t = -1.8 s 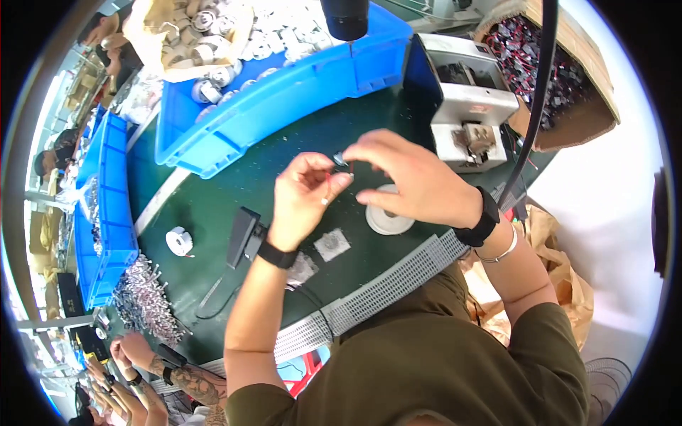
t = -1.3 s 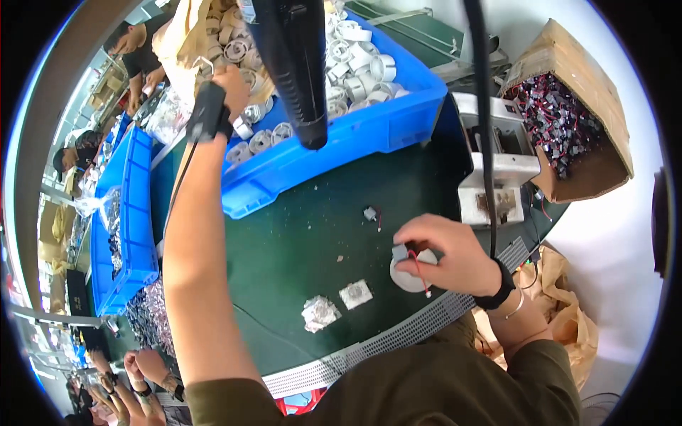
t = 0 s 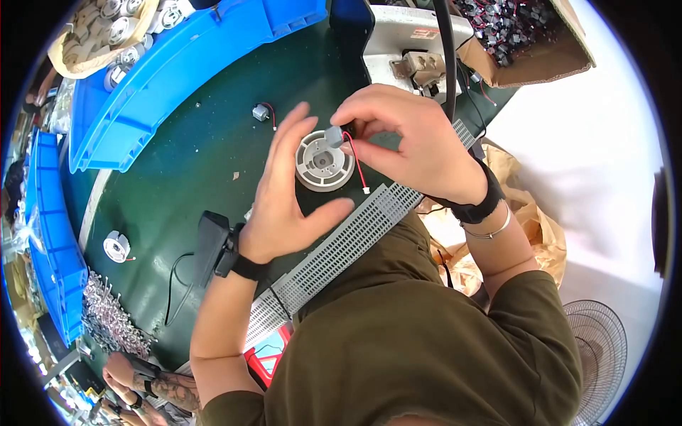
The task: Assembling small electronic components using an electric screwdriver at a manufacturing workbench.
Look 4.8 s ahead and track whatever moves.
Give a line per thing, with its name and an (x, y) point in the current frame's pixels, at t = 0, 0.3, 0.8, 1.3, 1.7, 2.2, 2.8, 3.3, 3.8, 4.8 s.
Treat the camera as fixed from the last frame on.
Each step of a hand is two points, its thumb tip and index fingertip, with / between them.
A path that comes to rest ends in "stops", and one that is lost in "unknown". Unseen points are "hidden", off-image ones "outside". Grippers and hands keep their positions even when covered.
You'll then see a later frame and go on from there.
black electric screwdriver: outside outside outside (475, 36) (474, 50) (501, 66) (403, 68) (404, 84) (434, 36) (176, 15)
small gray motor with red wire: (335, 136) (325, 158) (325, 156) (313, 161) (312, 163) (318, 157) (324, 155) (327, 157) (263, 149) (146, 213)
small gray motor with red wire: (260, 112) (260, 112) (260, 112) (260, 112) (260, 112) (260, 112) (260, 112) (260, 112) (260, 112) (274, 143)
round white plastic housing: (324, 162) (317, 160) (326, 156) (314, 161) (314, 164) (320, 159) (325, 156) (328, 157) (270, 148) (146, 212)
left hand: (345, 198)/(306, 125) (345, 188)/(315, 130) (325, 183)/(323, 163) (315, 186)/(312, 160) (309, 189)/(309, 162) (325, 184)/(320, 158) (330, 180)/(323, 158) (334, 183)/(327, 159) (285, 167)/(261, 144) (227, 120)/(256, 110)
right hand: (353, 147)/(339, 121) (330, 169)/(326, 147) outside outside outside (573, 56)/outside (446, 30)/outside (369, 60)/outside unknown

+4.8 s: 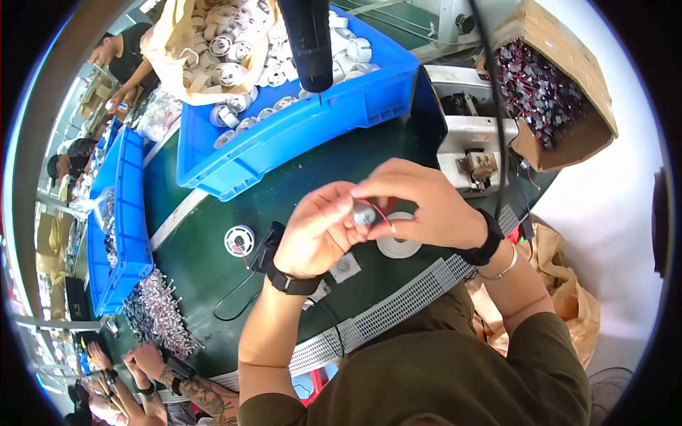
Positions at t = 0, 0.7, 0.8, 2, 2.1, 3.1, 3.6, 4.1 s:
black electric screwdriver: (308, 37) (308, 37) (308, 37) (308, 37) (308, 37) (308, 37) (308, 37) (535, 101)
small gray motor with red wire: (363, 214) (403, 234) (403, 233) (408, 224) (406, 226) (404, 229) hidden hidden
left hand: (341, 194)/(361, 191) (211, 74)/(213, 76) (218, 65)/(215, 66) (395, 261)/(407, 214) (394, 258)/(404, 210) (410, 247)/(401, 211) (404, 264)/(408, 228) (399, 256)/(401, 232)
right hand: (372, 239)/(356, 195) (402, 215)/(394, 212) (402, 216)/(394, 213) (421, 239)/(410, 221) (420, 241)/(409, 222) (405, 239)/(410, 225) (376, 76)/(396, 32) (515, 85)/(500, 56)

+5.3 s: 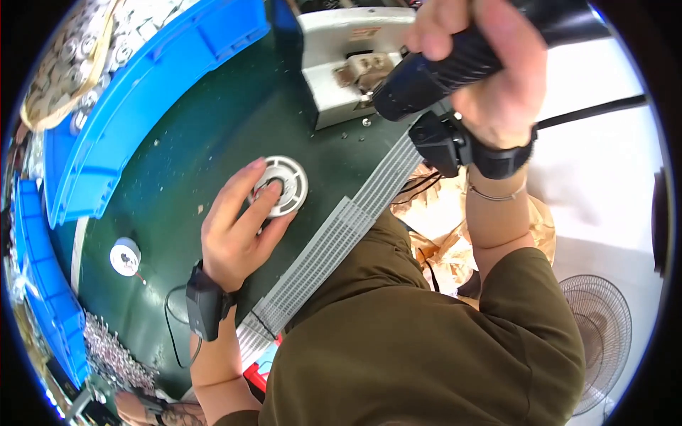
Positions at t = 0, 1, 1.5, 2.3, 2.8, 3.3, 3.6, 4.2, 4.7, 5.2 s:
black electric screwdriver: (469, 55) (326, 99) (306, 90) outside hidden hidden hidden hidden hidden hidden
round white plastic housing: (279, 185) (289, 179) (291, 180) (98, 308) (109, 329) stops
left hand: (281, 208)/(274, 184) (286, 207)/(280, 185) (290, 208)/(282, 187) (98, 304)/(86, 311) (520, 146)/(481, 87) outside outside outside outside outside
right hand: outside (224, 77)/outside (237, 140)/(214, 64) (208, 74)/outside (452, 66)/(456, 56) (450, 2)/(463, 18) outside/(453, 3) outside outside outside

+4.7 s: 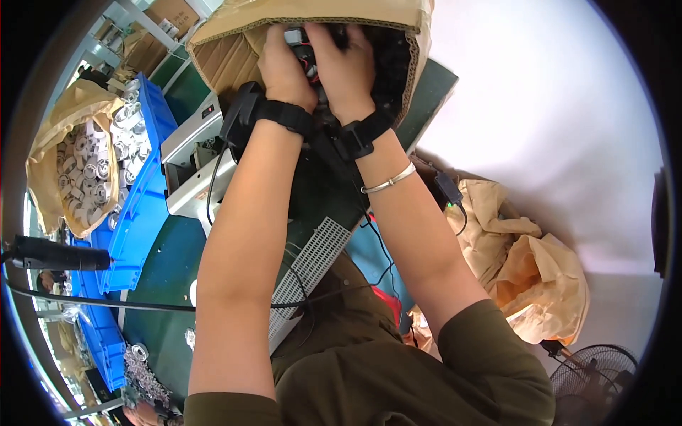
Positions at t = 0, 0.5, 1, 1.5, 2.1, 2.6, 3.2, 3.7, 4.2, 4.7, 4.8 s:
bunch of small wired motors: (305, 51) (307, 56) (290, 82) (213, 80) hidden hidden (124, 276) (182, 257) stops
small gray motor with red wire: hidden hidden hidden hidden hidden hidden hidden hidden hidden (158, 281) (173, 286)
left hand: (274, 28)/(296, 25) (270, 40)/(289, 36) (250, 61)/(268, 49) (148, 48)/(186, 11) unknown
right hand: (307, 27)/(320, 24) (313, 42)/(314, 31) (308, 60)/(307, 39) (230, 14)/outside unknown

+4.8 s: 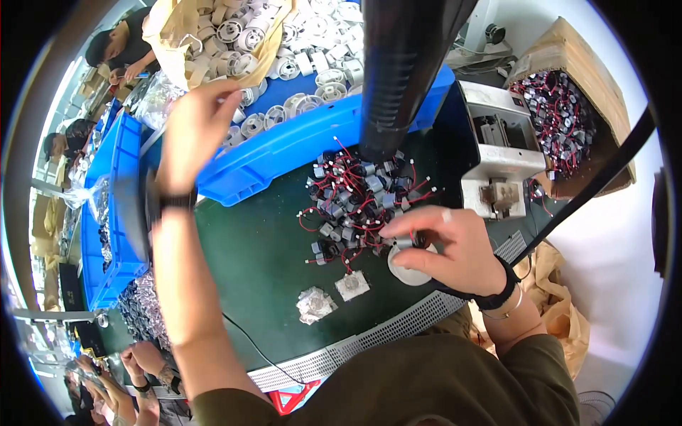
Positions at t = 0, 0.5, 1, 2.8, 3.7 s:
black electric screwdriver: (405, 64) (405, 64) (405, 64) (501, 151) (534, 193)
small gray motor with red wire: (404, 243) (419, 234) (454, 243) (409, 259) (394, 260)
round white plastic housing: hidden (219, 111) (413, 261) (410, 259) (394, 262)
left hand: (238, 98)/(237, 93) (208, 113)/(207, 105) (414, 254)/(415, 227) (404, 277)/(412, 258) (387, 280)/(402, 261)
right hand: (400, 260)/(391, 236) (413, 254)/(408, 228) (459, 258)/(457, 229) (634, 136)/(607, 106) (565, 175)/(566, 171)

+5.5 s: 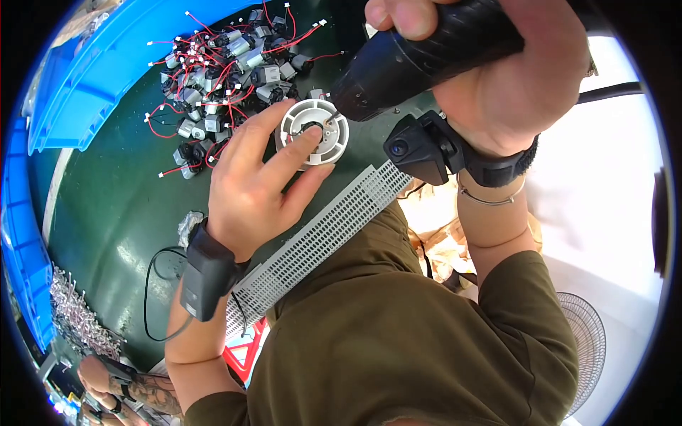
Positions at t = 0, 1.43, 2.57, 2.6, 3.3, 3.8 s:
black electric screwdriver: (448, 51) (490, 75) (431, 59) (430, 58) (429, 54) outside
round white plastic housing: (314, 132) (317, 132) (314, 131) (314, 131) (318, 134) (64, 208)
left hand: (313, 167)/(314, 131) (329, 140)/(323, 130) (308, 166)/(310, 135) (309, 167)/(310, 135) (321, 163)/(319, 132) (68, 207)/(60, 207)

